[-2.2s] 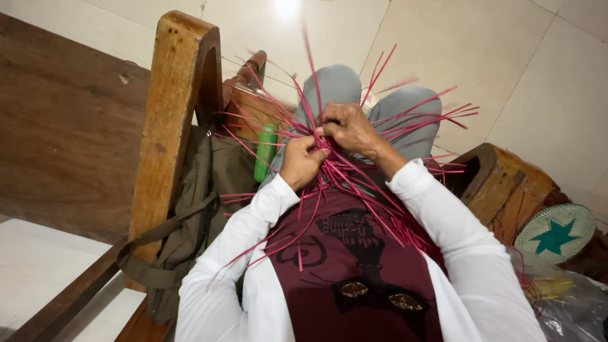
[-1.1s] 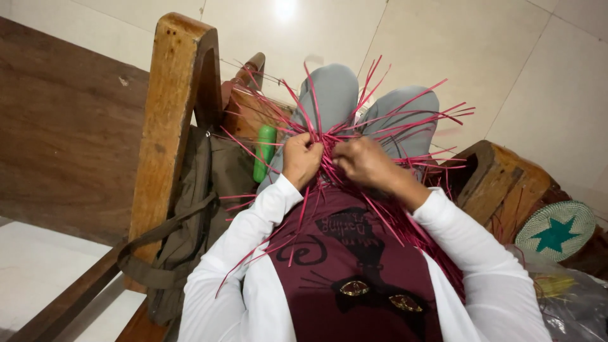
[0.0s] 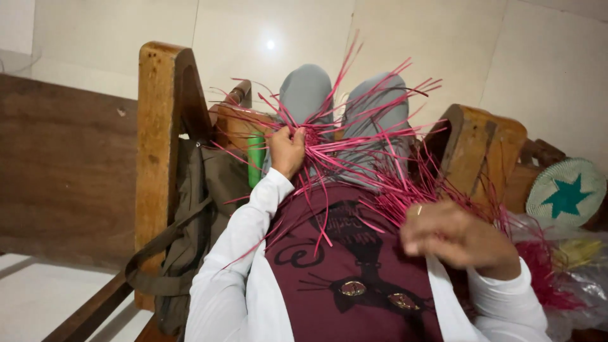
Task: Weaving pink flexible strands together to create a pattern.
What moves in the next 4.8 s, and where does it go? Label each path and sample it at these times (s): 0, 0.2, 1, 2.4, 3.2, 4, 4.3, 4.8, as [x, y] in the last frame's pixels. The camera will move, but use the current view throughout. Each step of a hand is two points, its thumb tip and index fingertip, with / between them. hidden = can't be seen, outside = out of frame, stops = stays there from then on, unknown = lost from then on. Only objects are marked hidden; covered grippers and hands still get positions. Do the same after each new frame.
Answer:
single long pink strand: hidden hidden hidden hidden hidden hidden [396, 198] [458, 155]
left hand: [301, 129]/[302, 135] [304, 131]/[302, 138] [304, 131]/[304, 140] [283, 135]/[283, 137] [295, 134]/[293, 138] [405, 222]/[403, 217] [393, 221]/[394, 215] [389, 223]/[390, 216]
right hand: [408, 245]/[410, 253] [406, 168]/[405, 165] [390, 172]/[390, 164] [447, 184]/[447, 174] [448, 217]/[452, 222] [433, 191]/[428, 183] [401, 197]/[409, 199] [450, 179]/[449, 177]

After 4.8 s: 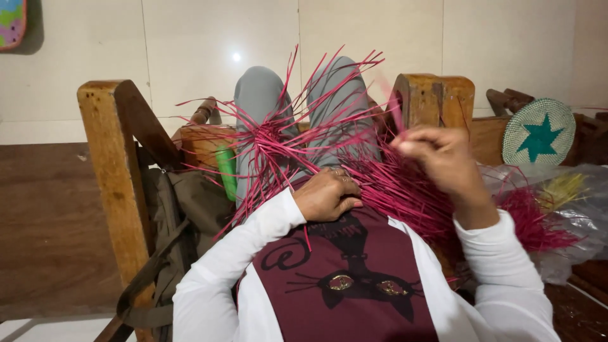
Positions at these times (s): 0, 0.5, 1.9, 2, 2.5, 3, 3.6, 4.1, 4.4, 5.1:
single long pink strand: [398, 123] hidden [281, 119] [282, 119] [293, 118] [299, 122] [274, 24] [240, 82] [243, 86] [288, 34]
left hand: [359, 204]/[360, 198] [324, 170]/[318, 130] [282, 129]/[286, 128] [282, 126]/[286, 127] [284, 120]/[293, 126] [281, 130]/[291, 131] [184, 95]/[178, 92] [226, 70]/[226, 67] [208, 69]/[219, 74] [221, 104]/[221, 109]
right hand: [397, 148]/[396, 146] [342, 155]/[336, 150] [286, 115]/[276, 102] [290, 111]/[283, 110] [308, 109]/[303, 118] [315, 99]/[320, 98] [349, 17]/[340, 27] [273, 87]/[275, 96] [275, 82]/[277, 85] [325, 40]/[322, 12]

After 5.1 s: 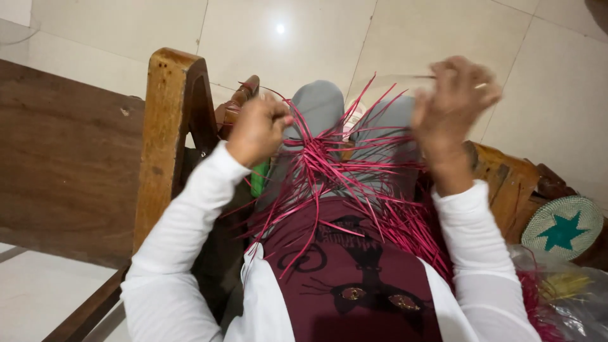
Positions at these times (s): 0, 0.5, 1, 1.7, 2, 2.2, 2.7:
pink woven piece with radiating strands: [313, 152] [309, 154] [312, 160] [304, 161] [304, 159] stops
left hand: [291, 118]/[290, 123] [309, 144]/[306, 147] [305, 152]/[300, 156] [302, 155]/[300, 162] [306, 148]/[310, 153] [309, 151]/[300, 159] [302, 151]/[298, 157]
right hand: [423, 95]/[434, 70] [316, 162]/[316, 156] [323, 160]/[317, 161] [301, 155]/[302, 150] [310, 161]/[306, 159] [310, 158]/[307, 158] [316, 163]/[308, 156]

